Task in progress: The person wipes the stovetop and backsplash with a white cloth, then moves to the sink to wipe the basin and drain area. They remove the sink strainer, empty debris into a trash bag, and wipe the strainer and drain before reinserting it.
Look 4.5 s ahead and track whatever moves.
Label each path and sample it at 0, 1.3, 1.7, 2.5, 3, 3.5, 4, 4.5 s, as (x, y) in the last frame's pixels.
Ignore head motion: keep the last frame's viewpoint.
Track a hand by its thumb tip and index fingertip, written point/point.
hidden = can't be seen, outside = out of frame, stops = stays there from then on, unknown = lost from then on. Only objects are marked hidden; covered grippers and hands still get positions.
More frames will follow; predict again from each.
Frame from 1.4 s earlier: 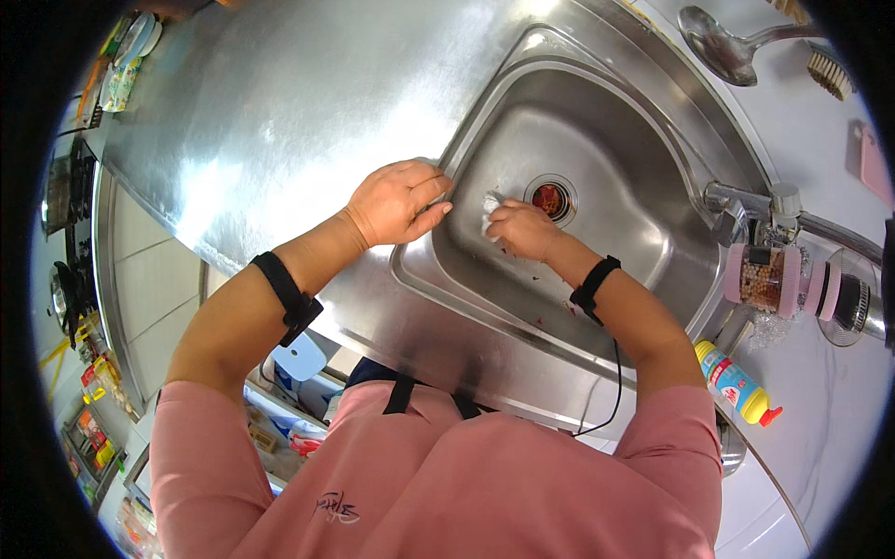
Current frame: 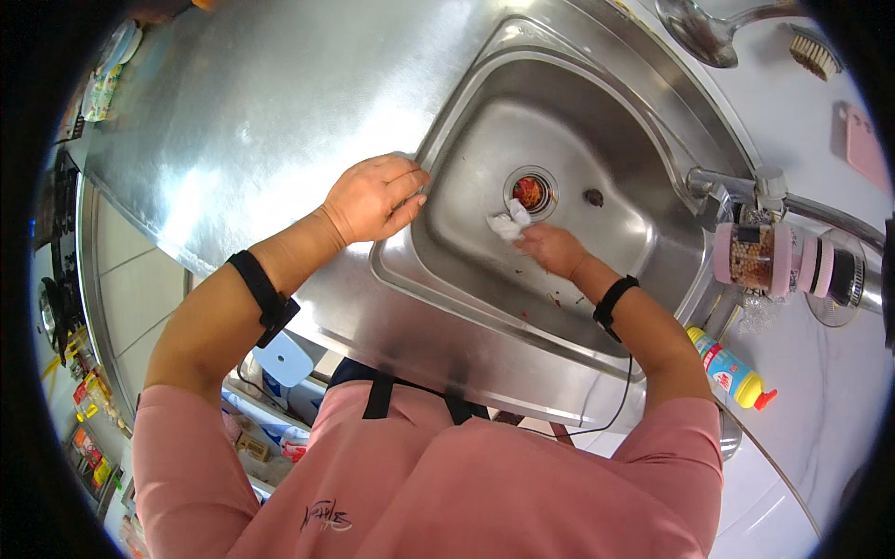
white wiping cloth: (509, 221) (527, 279) (537, 216) (585, 293) (550, 232) (596, 290) (651, 237) (664, 240)
right hand: (528, 255)/(514, 250) (543, 296)/(533, 296) (553, 242)/(545, 242) (606, 300)/(602, 303) (572, 247)/(564, 243) (603, 292)/(608, 294) (636, 248)/(646, 246) (676, 244)/(672, 241)

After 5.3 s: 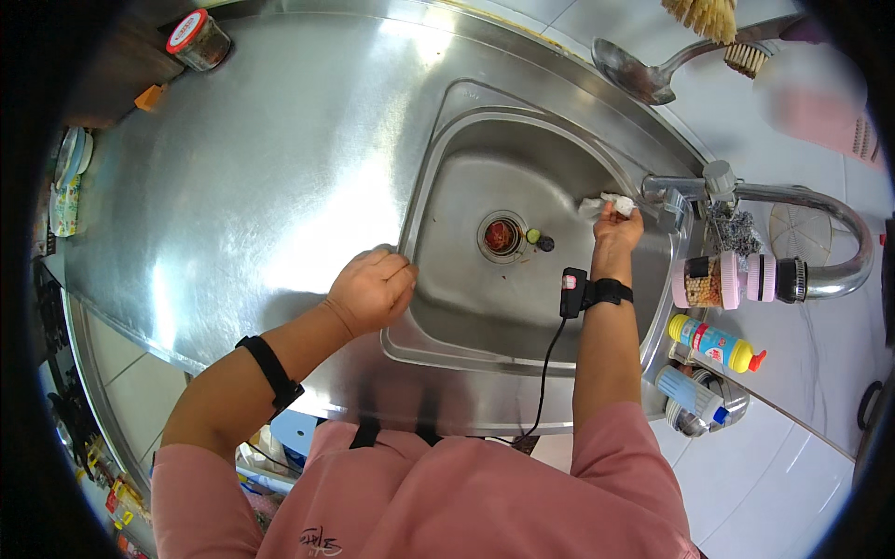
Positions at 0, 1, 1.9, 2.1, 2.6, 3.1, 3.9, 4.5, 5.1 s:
white wiping cloth: (610, 207) (536, 167) (462, 162) (453, 160) (413, 223) (409, 296) (459, 324) (417, 308) (620, 296)
left hand: (406, 282)/(412, 273) (403, 278)/(407, 272) (403, 275)/(406, 267) (401, 277)/(406, 268) (396, 267)/(401, 250) (397, 265)/(398, 248) (402, 265)/(402, 249) stops
right hand: (635, 209)/(626, 204) (566, 164)/(571, 160) (481, 146)/(483, 141) (464, 135)/(462, 134) (420, 212)/(418, 210) (413, 310)/(411, 303) (472, 341)/(475, 336) (430, 320)/(423, 306) (632, 320)/(626, 305)

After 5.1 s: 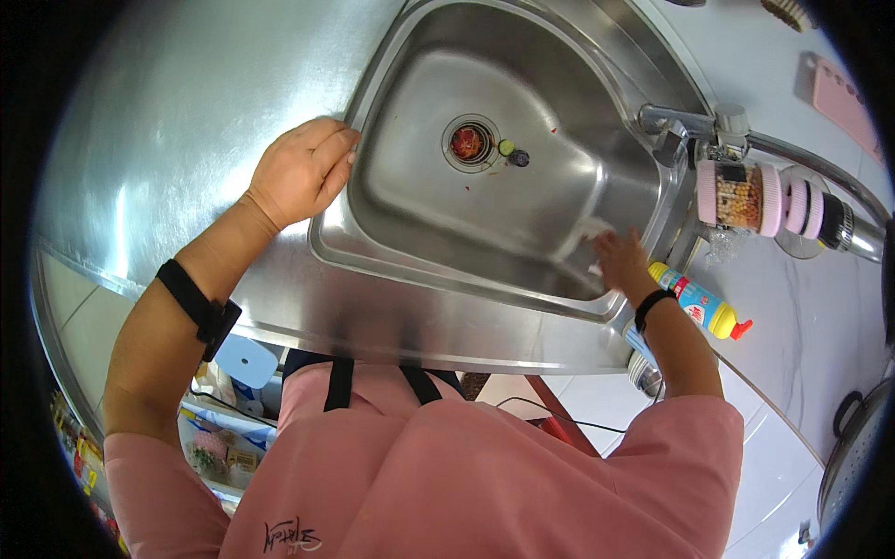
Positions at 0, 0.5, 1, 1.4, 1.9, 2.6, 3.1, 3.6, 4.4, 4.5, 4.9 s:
white wiping cloth: (594, 233) (601, 234) (612, 192) (607, 178) (552, 263) (573, 210) (565, 162) (577, 157) (556, 130) (550, 132) (472, 102)
right hand: (604, 262)/(599, 244) (614, 275)/(610, 259) (623, 221)/(624, 205) (614, 190)/(618, 182) (551, 259)/(555, 262) (588, 214)/(589, 214) (562, 161)/(564, 156) (572, 162)/(575, 155) (562, 139)/(567, 129) (557, 138)/(563, 128) (485, 102)/(477, 91)

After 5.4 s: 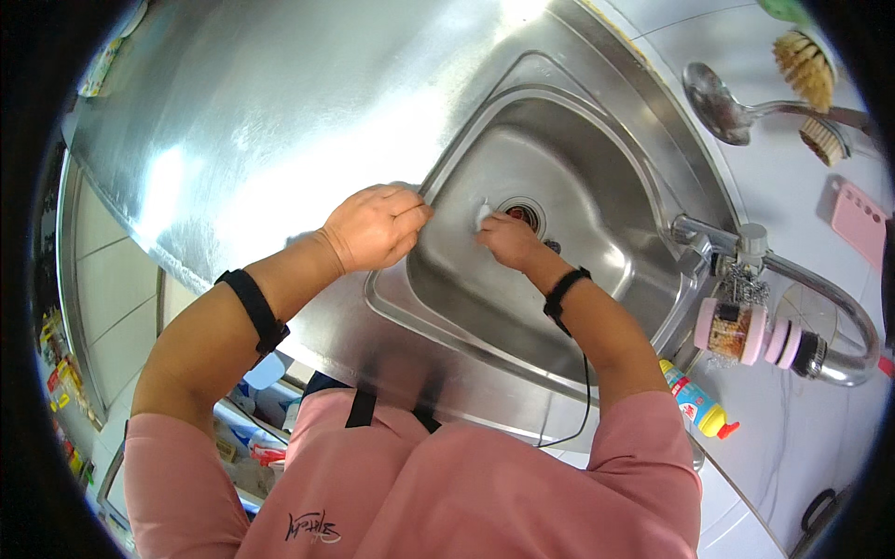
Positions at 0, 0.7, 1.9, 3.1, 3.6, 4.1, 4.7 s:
white wiping cloth: (484, 214) (544, 240) (485, 259) (549, 220) (548, 256) (530, 219) (523, 228)
right hand: (492, 234)/(483, 232) (552, 244)/(551, 237) (493, 243)/(491, 240) (557, 226)/(557, 213) (545, 271)/(543, 256) (527, 220)/(535, 211) (533, 234)/(531, 223)

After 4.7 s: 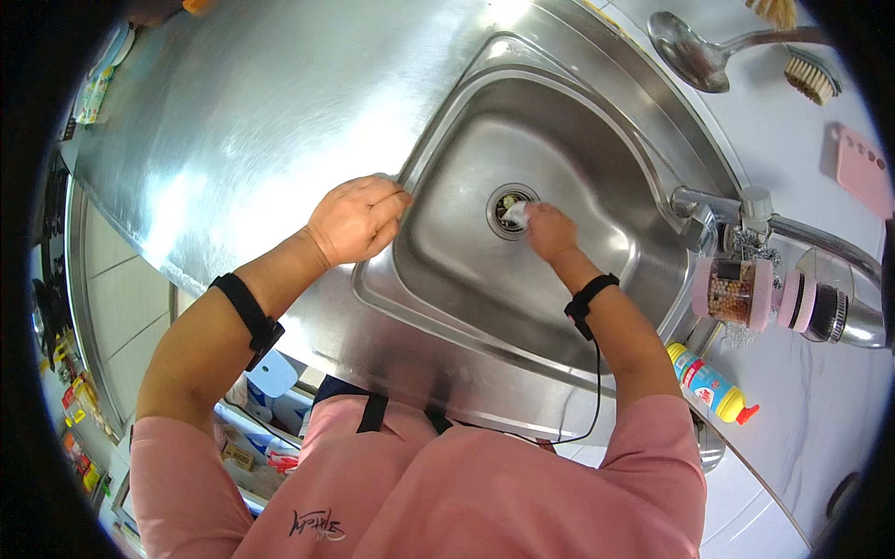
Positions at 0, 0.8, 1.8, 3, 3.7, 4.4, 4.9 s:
white wiping cloth: (516, 214) (524, 213) (479, 211) (586, 209) stops
metal sink strainer: (512, 211) (512, 211) (512, 211) (511, 211) (548, 211) (620, 467) (581, 505)
green cucumber end: (509, 201) (509, 201) (509, 201) (509, 201) (547, 204) (629, 464) (584, 503)
dark purple vegetable scrap: hidden hidden hidden hidden hidden (604, 451) (570, 493)
left hand: (392, 215)/(407, 199) (385, 211)/(399, 195) (389, 212)/(403, 197) (391, 212)/(404, 196) (393, 210)/(405, 197) (421, 198)/(426, 170) (533, 451)/(541, 435)
right hand: (532, 222)/(529, 211) (527, 228)/(526, 217) (475, 228)/(469, 220) (529, 222)/(524, 207) (540, 233)/(552, 221) (590, 466)/(608, 466) (558, 498)/(569, 500)

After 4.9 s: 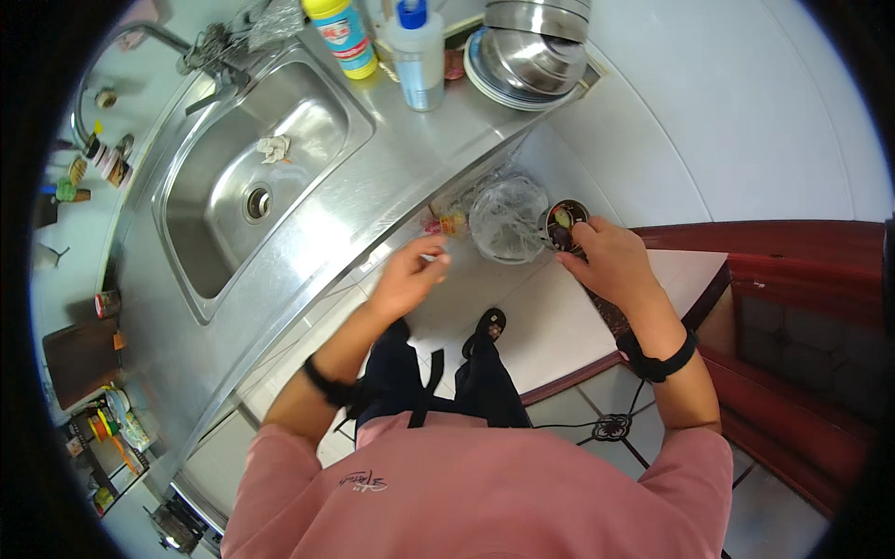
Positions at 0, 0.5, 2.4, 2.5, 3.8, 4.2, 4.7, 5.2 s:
metal sink strainer: (565, 225) (547, 239) (509, 238) (510, 241) (529, 235) (513, 241) (511, 251) (511, 253)
green cucumber end: (562, 218) (545, 233) hidden hidden hidden hidden hidden hidden
dark purple vegetable scrap: (561, 236) (541, 244) hidden hidden hidden hidden hidden hidden
left hand: (441, 262)/(438, 244) (485, 248)/(474, 230) (470, 237)/(467, 243) (470, 236)/(468, 243) (475, 237)/(471, 239) (484, 247)/(470, 234) (477, 246)/(477, 246) (503, 251)/(502, 249)
right hand: (563, 258)/(579, 242) (539, 258)/(551, 252) (523, 241)/(517, 236) (523, 241)/(517, 237) (536, 240)/(533, 236) (519, 253)/(516, 243) (519, 260)/(515, 252) (518, 251)/(516, 241)

